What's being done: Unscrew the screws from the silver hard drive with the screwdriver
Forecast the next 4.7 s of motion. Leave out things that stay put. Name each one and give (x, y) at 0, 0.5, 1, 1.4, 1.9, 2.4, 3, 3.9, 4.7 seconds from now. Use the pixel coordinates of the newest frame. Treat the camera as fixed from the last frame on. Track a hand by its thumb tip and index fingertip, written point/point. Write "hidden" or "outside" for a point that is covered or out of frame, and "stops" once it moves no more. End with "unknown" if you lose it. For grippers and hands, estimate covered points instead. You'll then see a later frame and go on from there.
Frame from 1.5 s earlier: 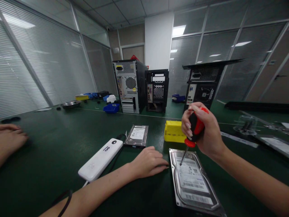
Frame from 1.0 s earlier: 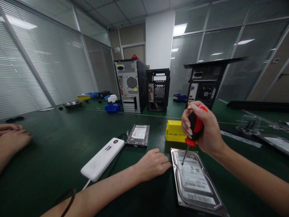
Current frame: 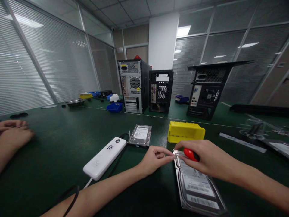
red and black screwdriver: (194, 156) (193, 158) (191, 166) (189, 170) (192, 175) (194, 176) (197, 178) (236, 135) (202, 123)
left hand: (176, 159)/(175, 158) (177, 160)/(175, 160) (172, 153)/(172, 155) (173, 156)/(172, 156) (173, 160)/(173, 159) (174, 169)/(176, 163) (174, 169)/(176, 164) (179, 174)/(178, 168) (179, 171)/(178, 168)
right hand: (180, 158)/(175, 154) (182, 161)/(180, 162) (181, 167)/(183, 171) (184, 174)/(181, 174) (187, 178)/(180, 178) (187, 176)/(178, 176) (189, 176)/(174, 170) (209, 135)/(201, 125) (193, 105)/(192, 102)

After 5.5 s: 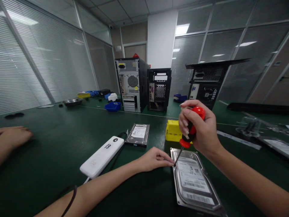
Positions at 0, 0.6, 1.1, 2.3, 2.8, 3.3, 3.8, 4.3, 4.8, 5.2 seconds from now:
red and black screwdriver: (192, 127) (196, 131) (196, 133) (199, 133) (200, 134) (196, 132) (195, 131) (185, 126) (190, 125) (199, 122)
small metal screw: (174, 165) (174, 164) (173, 163) (174, 166) (174, 166) (174, 165) (174, 166) (172, 166) (170, 166) (169, 166)
left hand: (174, 167)/(175, 164) (174, 166)/(176, 163) (174, 165)/(176, 163) (174, 169)/(175, 165) (174, 169)/(175, 165) (174, 169)/(175, 165) (174, 169)/(176, 166) (178, 171)/(175, 166) (183, 172)/(176, 168) (170, 169)/(171, 158)
right hand: (183, 111)/(182, 108) (188, 115)/(190, 116) (187, 121)/(188, 124) (192, 117)/(191, 119) (192, 117)/(193, 119) (188, 117)/(190, 118) (185, 116)/(185, 116) (186, 114)/(178, 112) (180, 115)/(186, 113) (190, 107)/(196, 105)

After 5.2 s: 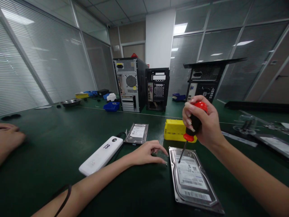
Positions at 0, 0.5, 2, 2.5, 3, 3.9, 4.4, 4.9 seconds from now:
red and black screwdriver: (195, 121) (196, 123) (196, 124) (200, 125) (196, 127) (196, 127) (194, 127) (190, 124)
small metal screw: (167, 165) hidden hidden (173, 165) stops
left hand: (168, 167)/(169, 156) (166, 169)/(168, 167) (171, 166)/(168, 163) (169, 166)/(172, 164) (170, 167)/(172, 162) (172, 167)/(173, 163) stops
right hand: (186, 106)/(192, 104) (185, 110)/(190, 108) (185, 111)/(190, 108) (191, 111)/(197, 107) (191, 113)/(195, 112) (189, 113)/(193, 113) (187, 114)/(191, 114) (186, 112)/(186, 107)

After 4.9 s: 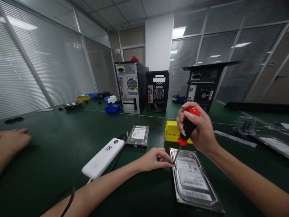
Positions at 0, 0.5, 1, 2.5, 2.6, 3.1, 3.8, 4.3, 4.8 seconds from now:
red and black screwdriver: (189, 125) (181, 125) (179, 124) (183, 126) (182, 125) (182, 126) (183, 126) (184, 125) (192, 125)
left hand: (174, 169)/(175, 164) (177, 169)/(177, 166) (176, 169)/(174, 164) (173, 164)/(173, 164) (173, 164)/(173, 165) (172, 165)/(174, 165) (172, 166)/(173, 164) (177, 164)/(172, 164) (178, 164)/(171, 163)
right hand: (185, 114)/(185, 109) (182, 114)/(175, 108) (173, 118)/(174, 112) (186, 110)/(178, 112) (187, 109)/(176, 112) (176, 123)/(178, 114) (181, 116)/(178, 114) (184, 109)/(170, 112) (183, 118)/(183, 109)

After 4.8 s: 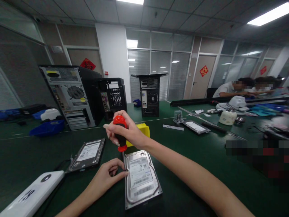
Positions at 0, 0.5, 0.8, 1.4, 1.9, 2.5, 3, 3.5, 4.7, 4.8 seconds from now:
red and black screwdriver: (121, 133) (118, 133) (119, 133) (118, 136) (115, 136) (111, 139) (114, 136) (117, 134) stops
left hand: (129, 171)/(125, 172) (129, 172)/(126, 174) (126, 174)/(126, 167) (123, 170)/(126, 173) (126, 174)/(127, 175) (127, 174)/(127, 175) (127, 173)/(126, 174) (126, 172)/(127, 173) (125, 176)/(125, 173) (124, 176)/(125, 174)
right hand: (107, 130)/(114, 119) (114, 122)/(114, 121) (118, 118)/(112, 120) (110, 126)/(114, 122) (107, 128)/(105, 123) (101, 136)/(102, 126) (108, 126)/(104, 123) (111, 122)/(109, 120) stops

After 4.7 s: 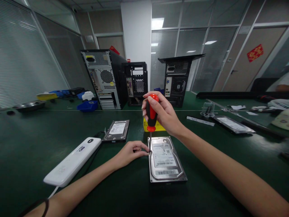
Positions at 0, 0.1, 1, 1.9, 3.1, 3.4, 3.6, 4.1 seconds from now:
right hand: (149, 100)/(145, 98) (149, 100)/(145, 98) (150, 100)/(146, 98) (150, 100)/(146, 98) (145, 101)/(143, 99) (144, 102)/(142, 101) (148, 104)/(145, 100) (142, 110)/(141, 102)

